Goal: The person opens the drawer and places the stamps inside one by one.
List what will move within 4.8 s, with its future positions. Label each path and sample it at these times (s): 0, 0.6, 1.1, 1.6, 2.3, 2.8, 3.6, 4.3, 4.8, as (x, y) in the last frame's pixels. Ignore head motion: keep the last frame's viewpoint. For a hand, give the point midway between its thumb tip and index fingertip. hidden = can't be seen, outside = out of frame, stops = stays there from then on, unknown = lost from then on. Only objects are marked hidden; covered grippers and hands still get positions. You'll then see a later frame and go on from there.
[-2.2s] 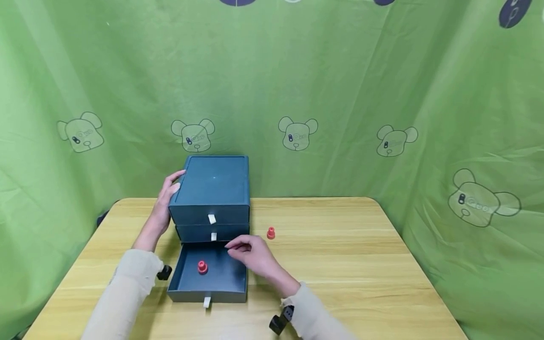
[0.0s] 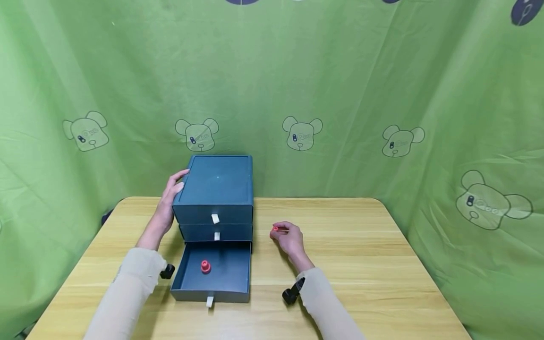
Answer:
small red stamp: (275, 230) (275, 232) (273, 234) (269, 239) (257, 246) (242, 253) (222, 261) (210, 272) (207, 275)
right hand: (286, 228) (288, 228) (287, 230) (282, 234) (269, 241) (255, 249) (234, 257) (224, 267) (221, 270)

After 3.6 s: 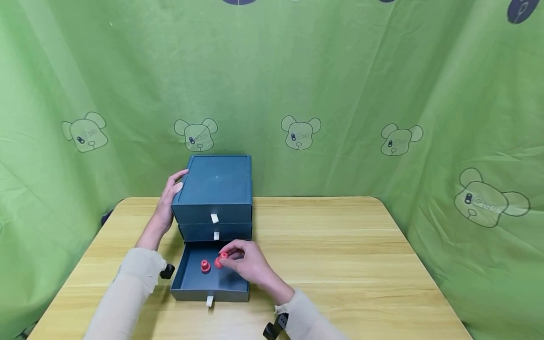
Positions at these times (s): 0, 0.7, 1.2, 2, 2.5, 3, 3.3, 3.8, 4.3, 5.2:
small red stamp: (221, 261) (210, 271) (207, 274) stops
right hand: (234, 256) (224, 267) (220, 270) (220, 273) (221, 275) (221, 275) (221, 276) (221, 275) (226, 268) (223, 302)

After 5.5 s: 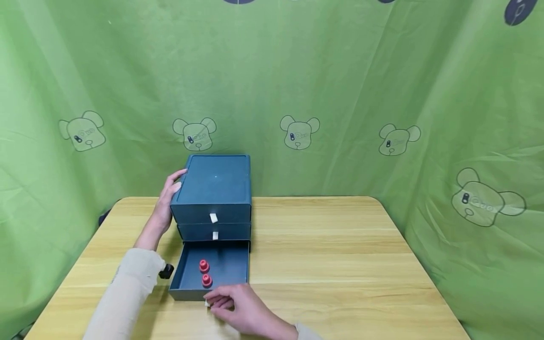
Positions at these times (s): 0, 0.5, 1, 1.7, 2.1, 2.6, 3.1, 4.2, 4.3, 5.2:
dark blue drawer with white pull tab: (211, 277) (211, 277) (211, 276) (213, 276) (213, 274) (214, 270) (215, 266) (215, 258) (216, 257) (216, 250)
right hand: (222, 305) (224, 306) (220, 306) (222, 297) (222, 294) (223, 289) (226, 282) (228, 267) (228, 266) (229, 255)

